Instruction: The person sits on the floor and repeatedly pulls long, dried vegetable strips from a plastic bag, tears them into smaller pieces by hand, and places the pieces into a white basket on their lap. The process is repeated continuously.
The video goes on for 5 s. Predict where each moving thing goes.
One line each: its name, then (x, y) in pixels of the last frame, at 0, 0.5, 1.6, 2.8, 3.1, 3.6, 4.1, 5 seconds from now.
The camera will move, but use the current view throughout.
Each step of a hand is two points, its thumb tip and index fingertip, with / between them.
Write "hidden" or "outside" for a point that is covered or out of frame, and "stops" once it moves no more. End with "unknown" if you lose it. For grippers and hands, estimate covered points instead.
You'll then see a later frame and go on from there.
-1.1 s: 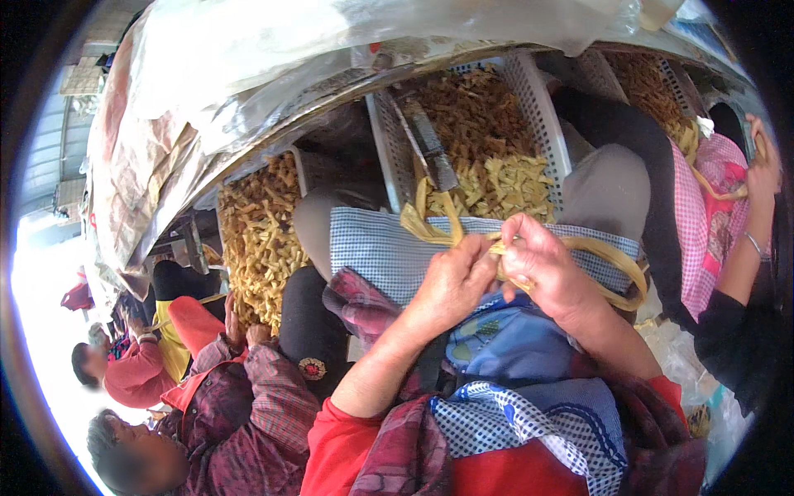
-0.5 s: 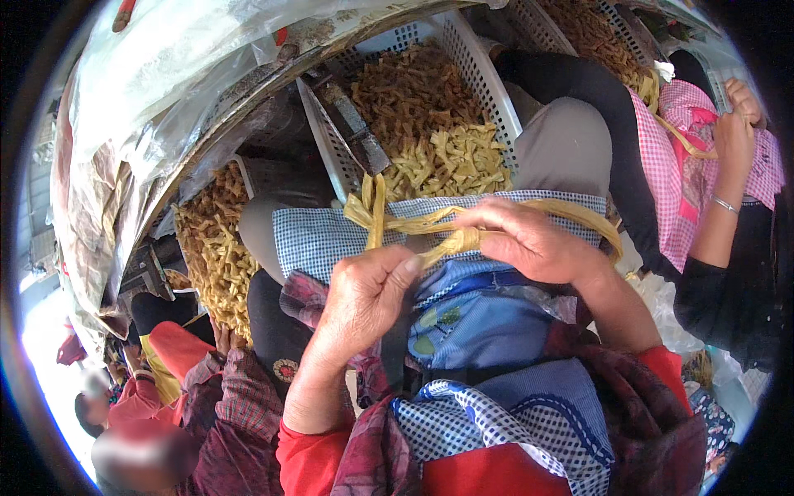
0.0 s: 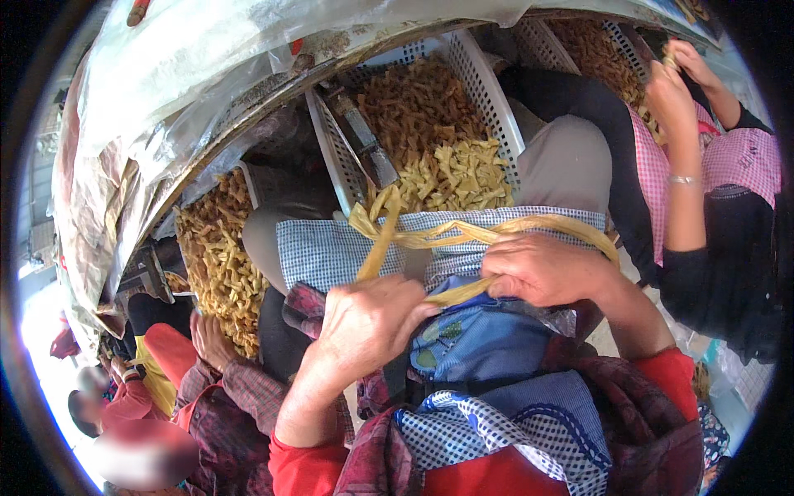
long yellow dried strip: (457, 293) (445, 290) (337, 179) (423, 217) (430, 236) (347, 222) (461, 261) (479, 285)
left hand: (438, 310)/(414, 306) (444, 251)/(455, 262) (312, 166)/(320, 173) (435, 248)/(410, 224) (392, 264)/(389, 295) (314, 155)/(328, 163) (466, 320)/(445, 311) (451, 307)/(475, 323)
right hand: (486, 296)/(500, 280) (442, 337)/(408, 275) (368, 90)/(368, 90) (426, 235)/(440, 225) (525, 111)/(504, 123) (373, 80)/(378, 82) (446, 221)/(457, 171) (436, 338)/(392, 289)

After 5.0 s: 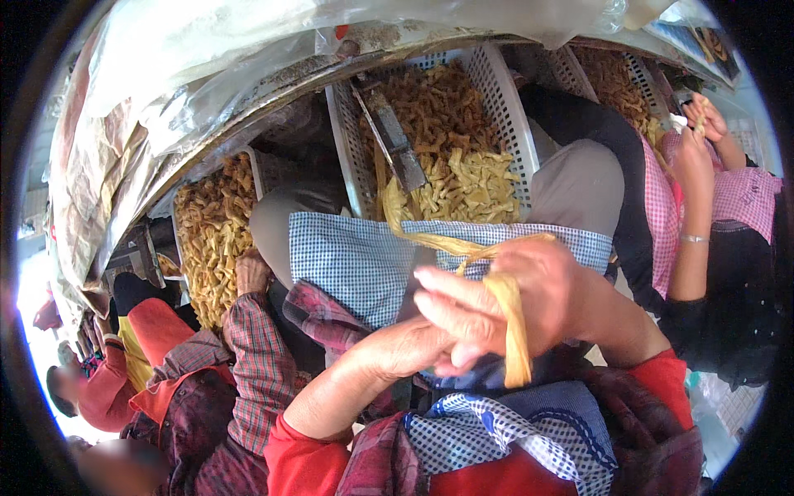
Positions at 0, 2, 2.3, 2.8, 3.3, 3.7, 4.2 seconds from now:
long yellow dried strip: (506, 298) (453, 262) (372, 178) (462, 261) (479, 253) (455, 333) (424, 265)
left hand: (474, 317)/(491, 335) (435, 271)/(427, 261) (347, 155)/(358, 164) (460, 300)/(433, 313) (423, 224)/(452, 215) (451, 355)/(427, 353) (397, 128)/(386, 134)
right hand: (462, 348)/(427, 297) (521, 190)/(491, 197) (405, 96)/(408, 100) (506, 235)/(516, 195) (449, 284)/(440, 205) (486, 279)/(491, 264) (476, 380)/(450, 353)

